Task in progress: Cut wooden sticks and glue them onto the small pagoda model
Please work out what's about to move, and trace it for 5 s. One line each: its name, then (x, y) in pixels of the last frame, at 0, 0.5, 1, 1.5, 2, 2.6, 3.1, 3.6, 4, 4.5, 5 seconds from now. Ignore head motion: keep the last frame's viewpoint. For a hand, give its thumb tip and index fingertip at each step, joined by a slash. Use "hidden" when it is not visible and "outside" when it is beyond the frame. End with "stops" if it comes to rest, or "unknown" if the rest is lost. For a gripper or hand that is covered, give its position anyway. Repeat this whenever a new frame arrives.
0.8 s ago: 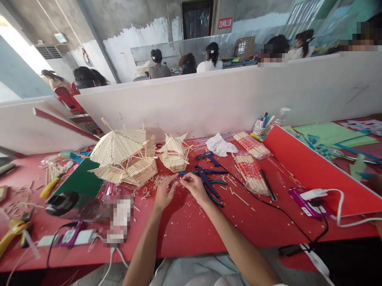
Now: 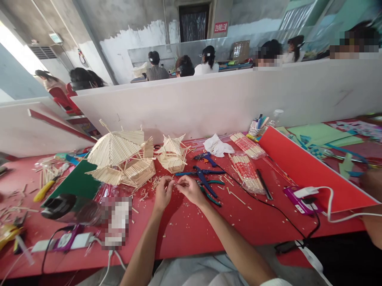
dark blue cutting pliers: (204, 177) (202, 175) (203, 174) (192, 183) (186, 186) (185, 188) (183, 187) (185, 185) (185, 187) (185, 187) (201, 180)
left hand: (173, 181)/(173, 182) (175, 180)/(176, 180) (176, 179)/(178, 186) (176, 180)/(177, 187) (177, 179)/(177, 187) (177, 181)/(176, 188) (175, 181)/(175, 189) (174, 180)/(175, 187) (174, 180)/(176, 187) (176, 181)/(176, 188) (177, 181)/(180, 187)
right hand: (176, 186)/(178, 184) (198, 179)/(202, 168) (207, 178)/(205, 170) (195, 188)/(187, 181) (188, 189)/(180, 184) (187, 192)/(181, 188) (185, 193)/(181, 188) (188, 189)/(182, 189) (187, 190)/(180, 186) (187, 191)/(183, 187) (203, 185)/(203, 176)

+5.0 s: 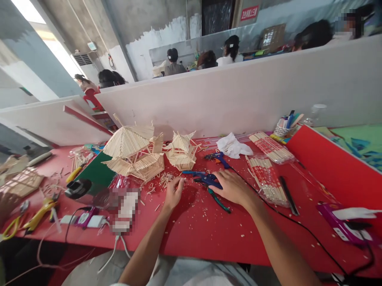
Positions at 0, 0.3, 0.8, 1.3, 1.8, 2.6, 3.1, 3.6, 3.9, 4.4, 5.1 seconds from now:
dark blue cutting pliers: (209, 180) (214, 180) (212, 182) (210, 181) (207, 183) (195, 188) stops
left hand: (183, 179)/(187, 185) (188, 180)/(190, 179) (186, 179)/(186, 187) (186, 181)/(188, 181) (184, 179)/(185, 180) stops
right hand: (211, 186)/(212, 177) (214, 184)/(217, 175) (210, 185)/(211, 177) (208, 185)/(209, 177) (205, 184)/(203, 179) (195, 190)/(192, 188) stops

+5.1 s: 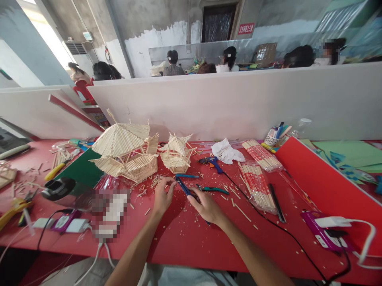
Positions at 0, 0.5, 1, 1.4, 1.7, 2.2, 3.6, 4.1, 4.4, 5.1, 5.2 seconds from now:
dark blue cutting pliers: (187, 191) (188, 192) (189, 192) (189, 192) (190, 192) (189, 191) (189, 192) (187, 191) (187, 190) (192, 186) (199, 183)
right hand: (189, 195)/(186, 193) (188, 195)/(186, 193) (188, 195)/(186, 191) (189, 195)/(186, 193) (189, 194)/(187, 197) (189, 195)/(187, 194) (189, 195)/(185, 197) (189, 194)/(183, 190) (190, 192)/(185, 192) (195, 188)/(193, 193) (202, 185)/(199, 189)

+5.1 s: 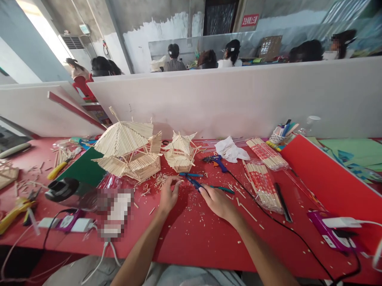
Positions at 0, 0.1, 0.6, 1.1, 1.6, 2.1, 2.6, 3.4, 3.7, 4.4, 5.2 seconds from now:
dark blue cutting pliers: (197, 185) (204, 183) (217, 181) (215, 181) (220, 186) stops
short wooden stick: (180, 180) (180, 180) (184, 179) (189, 169) (190, 163) stops
left hand: (179, 181)/(180, 182) (180, 180)/(180, 182) (183, 181)/(185, 181) (183, 173)/(190, 169) (186, 168)/(191, 163) stops
right hand: (200, 187)/(198, 192) (207, 184)/(204, 188) (215, 179)/(221, 173) (205, 170)/(202, 165) (194, 164)/(189, 160) (194, 163)/(191, 161) (195, 163)/(193, 161) (195, 163)/(193, 162) (196, 163)/(194, 166) (196, 164)/(192, 165) (217, 159)/(217, 159)

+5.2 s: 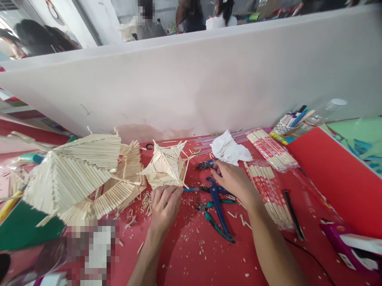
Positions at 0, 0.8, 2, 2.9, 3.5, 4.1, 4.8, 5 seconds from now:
short wooden stick: (181, 188) (181, 189) hidden hidden hidden (172, 193) (175, 193) (176, 192)
blue hot glue gun: (210, 165) (210, 165) (210, 165) (210, 165) (210, 165) (220, 160) (226, 175) (220, 180)
slim blue craft knife: (191, 190) (191, 190) (180, 195) (211, 187) (185, 198) stops
left hand: (177, 193)/(183, 188) (179, 192)/(182, 190) (147, 202)/(148, 202) (159, 203)/(161, 202) (160, 202)/(164, 202) (168, 201)/(174, 200) (172, 201)/(178, 200) (172, 201)/(178, 200)
right hand: (214, 171)/(215, 170) (205, 183)/(205, 181) (192, 197)/(190, 194) (213, 184)/(208, 186) (197, 189)/(193, 184) (223, 166)/(224, 170) (218, 187)/(218, 184) (210, 189)/(221, 188)

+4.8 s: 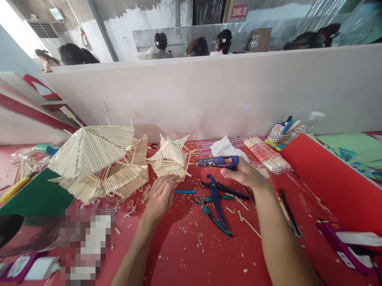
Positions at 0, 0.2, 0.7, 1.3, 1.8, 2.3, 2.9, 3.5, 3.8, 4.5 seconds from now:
short wooden stick: (177, 179) (178, 178) (177, 178) (177, 178) (178, 178) (178, 178) (179, 178) (182, 173) stops
blue hot glue gun: (224, 162) (218, 166) (210, 169) (209, 170) (210, 170) (211, 173) (211, 171) (218, 167) (222, 166) (223, 165)
left hand: (174, 186)/(179, 185) (174, 187)/(180, 186) (174, 187)/(179, 185) (174, 186)/(180, 184) (174, 186)/(179, 185) (174, 186)/(179, 184) (176, 184)/(180, 183) (182, 177)/(184, 177) stops
right hand: (216, 169)/(217, 171) (209, 171)/(219, 173) (202, 173)/(213, 175) (201, 176)/(213, 176) (201, 176)/(213, 177) (203, 180)/(214, 181) (203, 176)/(213, 178) (211, 175)/(223, 175) (215, 172)/(227, 174) (217, 171)/(227, 173)

